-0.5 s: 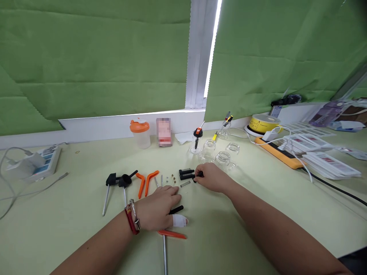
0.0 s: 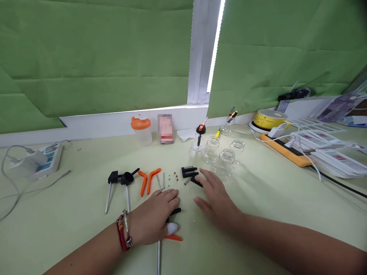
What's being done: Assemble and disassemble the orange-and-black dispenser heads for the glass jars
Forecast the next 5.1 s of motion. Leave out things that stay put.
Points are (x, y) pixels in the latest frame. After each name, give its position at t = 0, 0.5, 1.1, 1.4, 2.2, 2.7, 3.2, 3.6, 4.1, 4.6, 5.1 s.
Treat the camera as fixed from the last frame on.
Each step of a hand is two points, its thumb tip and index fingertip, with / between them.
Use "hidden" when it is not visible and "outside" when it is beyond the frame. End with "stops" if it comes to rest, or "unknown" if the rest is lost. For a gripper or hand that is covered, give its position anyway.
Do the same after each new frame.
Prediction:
black L-shaped plastic tube: (196, 182) (196, 182) hidden hidden hidden (206, 172) (201, 167) stops
small metal coil spring: (188, 182) (188, 182) (188, 182) (188, 182) (189, 179) (191, 181) (187, 188) (186, 189) (182, 192) (181, 191) (181, 189)
left hand: (177, 232)/(184, 206) (162, 229)/(178, 201) (160, 229)/(177, 202) (160, 228)/(176, 202) (184, 182)/(182, 186) (182, 184)/(182, 188) (173, 187)/(175, 191) (173, 190)/(177, 193) (172, 192)/(173, 196) (172, 192)/(172, 196) (171, 190)/(171, 194)
right hand: (198, 201)/(194, 183) (183, 241)/(170, 211) (198, 183)/(188, 173) (198, 182)/(191, 181) (200, 186)/(199, 187) (211, 181)/(207, 183) (206, 185)/(209, 192) (203, 182)/(203, 189) (195, 221)/(191, 219) (183, 221)/(177, 219) (186, 195)/(184, 201)

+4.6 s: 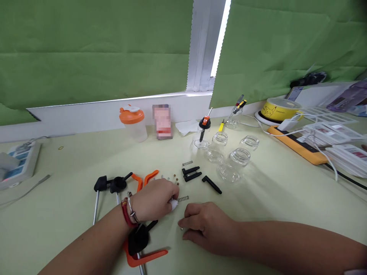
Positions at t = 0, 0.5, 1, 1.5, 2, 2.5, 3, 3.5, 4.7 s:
black L-shaped plastic tube: (212, 184) (212, 184) hidden hidden hidden hidden (206, 180) (192, 195) (195, 184)
small metal coil spring: (183, 199) (182, 197) (187, 190) (187, 192) (191, 182) (190, 179) stops
left hand: (172, 202)/(172, 206) (171, 200)/(171, 204) (180, 194)/(178, 199) (180, 196)/(180, 201) (181, 194)/(181, 197) (180, 196)/(180, 201) (180, 196)/(180, 201) (180, 197)/(180, 201) (179, 199)/(181, 203)
right hand: (187, 238)/(179, 234) (189, 207)/(187, 213) (194, 185)/(193, 188) (193, 188)/(190, 189) (198, 187)/(194, 186) (199, 179)/(196, 181) (213, 186)/(213, 189) (197, 192)/(193, 195) (195, 167)/(186, 165)

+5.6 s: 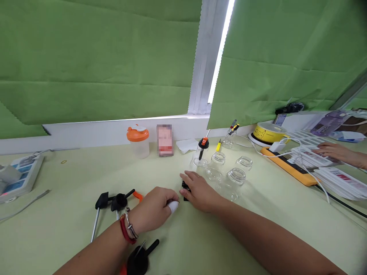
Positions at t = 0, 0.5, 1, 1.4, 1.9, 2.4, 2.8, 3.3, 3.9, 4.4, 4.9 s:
black dispenser cap with metal spout: (138, 260) (138, 260) (164, 246) (166, 235) (169, 249) outside (159, 239) (185, 192) (153, 227) (71, 214) (79, 214)
orange plastic lever handle: hidden outside outside (155, 265) outside outside outside (118, 215) (143, 228) stops
short metal piston rod: hidden hidden (172, 239) (181, 239) (173, 230) (164, 205) (160, 207) (164, 207) stops
black L-shaped plastic tube: (201, 154) (201, 154) (201, 154) (201, 154) (201, 154) (201, 154) (201, 154) (201, 154) (201, 154) (201, 154) (196, 169)
left hand: (173, 204)/(177, 211) (143, 230)/(133, 244) (159, 269)/(163, 238) (164, 257)/(163, 216) (162, 271)/(172, 254) outside (153, 257)/(159, 245) (126, 209)/(132, 203) (147, 235)/(152, 206) (76, 219)/(70, 220) (82, 217)/(77, 218)
right hand: (181, 189)/(180, 176) (186, 199)/(179, 183) (176, 246)/(184, 262) (181, 242)/(195, 247) (175, 240)/(176, 237) (167, 209)/(167, 213) (160, 218)/(158, 222) (176, 199)/(177, 196) (160, 234)/(155, 218) (215, 170)/(213, 154) (196, 151)/(199, 137)

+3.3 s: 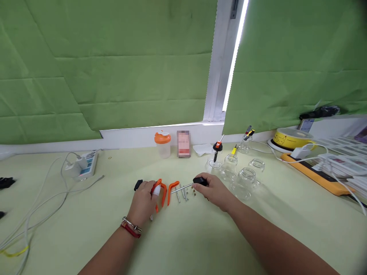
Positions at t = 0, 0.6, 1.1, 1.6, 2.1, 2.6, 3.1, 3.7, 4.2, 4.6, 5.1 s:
black dispenser cap with metal spout: (200, 181) (177, 200) (121, 190) (126, 189) (127, 188) (127, 192) stops
orange plastic lever handle: (156, 186) (174, 188) stops
black dispenser head with orange lever: (217, 147) (217, 147) (217, 147) (217, 147) (220, 143) (197, 198) (170, 214) (173, 210) (171, 210) (171, 210) (167, 208)
clear glass jar: (214, 164) (214, 164) (214, 164) (214, 164) (215, 161) (188, 223) (173, 247) (173, 240) stops
black L-shaped plastic tube: (215, 157) (215, 157) (215, 157) (210, 168) (203, 185) (190, 217) (172, 245) (172, 240) stops
left hand: (157, 189)/(160, 186) (172, 206)/(176, 188) (123, 194)/(119, 194) (128, 192)/(124, 193) (130, 189)/(127, 191) (176, 223)/(170, 186) (179, 219)/(182, 205) (180, 208)/(180, 210) (179, 206)/(178, 208) (179, 205)/(179, 209) (174, 202)/(175, 203)
right hand: (194, 185)/(194, 184) (182, 204)/(178, 196) (228, 169)/(226, 155) (211, 152)/(214, 140) (215, 151)/(216, 145) (193, 214)/(188, 189) (203, 190)/(203, 206) (201, 196)/(203, 203) (198, 201)/(200, 202) (199, 198)/(201, 202) (202, 200)/(199, 201)

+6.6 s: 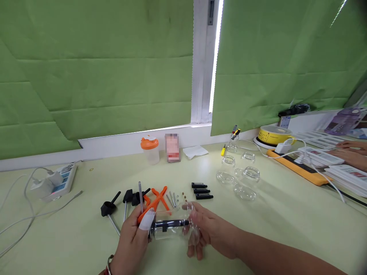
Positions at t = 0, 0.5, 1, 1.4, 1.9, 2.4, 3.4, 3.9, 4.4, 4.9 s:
black dispenser head with orange lever: (147, 225) (147, 225) (142, 221) (145, 219) (149, 221) (159, 237) (167, 220) (170, 220) stops
clear glass jar: (177, 225) (178, 227) (200, 214) (236, 201) (257, 180) stops
black L-shaped plastic tube: (175, 224) (176, 227) (166, 215) (170, 208) (174, 210) (181, 234) (185, 216) stops
left hand: (154, 209)/(154, 219) (155, 212)/(154, 221) (145, 203)/(148, 215) (149, 204)/(152, 214) (152, 206)/(156, 215) (164, 217)/(166, 229) (173, 223)/(171, 228) (176, 220)/(170, 228) stops
right hand: (191, 225)/(182, 202) (191, 238)/(181, 206) (216, 229)/(209, 227) (237, 215)/(242, 192) (242, 200)/(252, 182) (196, 240)/(183, 229) (190, 215)/(187, 220) (188, 215)/(181, 208) (189, 216)/(184, 212) (189, 216)/(184, 212)

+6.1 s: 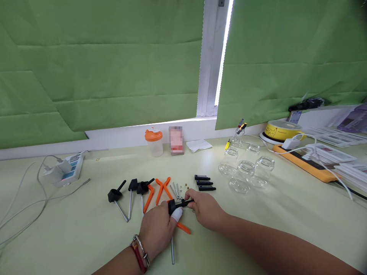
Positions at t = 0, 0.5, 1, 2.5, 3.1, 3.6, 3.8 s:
black dispenser head with orange lever: (172, 207) (166, 208) stops
black L-shaped plastic tube: (188, 202) (187, 203) (207, 201) (218, 192) stops
left hand: (177, 207)/(170, 215) (171, 208)/(165, 217) (168, 211)/(157, 223) (210, 222)/(204, 201) (227, 254)/(216, 214) (228, 254)/(216, 215) (222, 248)/(213, 211)
right hand: (191, 204)/(188, 201) (191, 205)/(188, 204) (206, 204)/(205, 204) (216, 194)/(217, 194) (211, 195)/(210, 199) (211, 189)/(211, 193) (213, 189)/(214, 192)

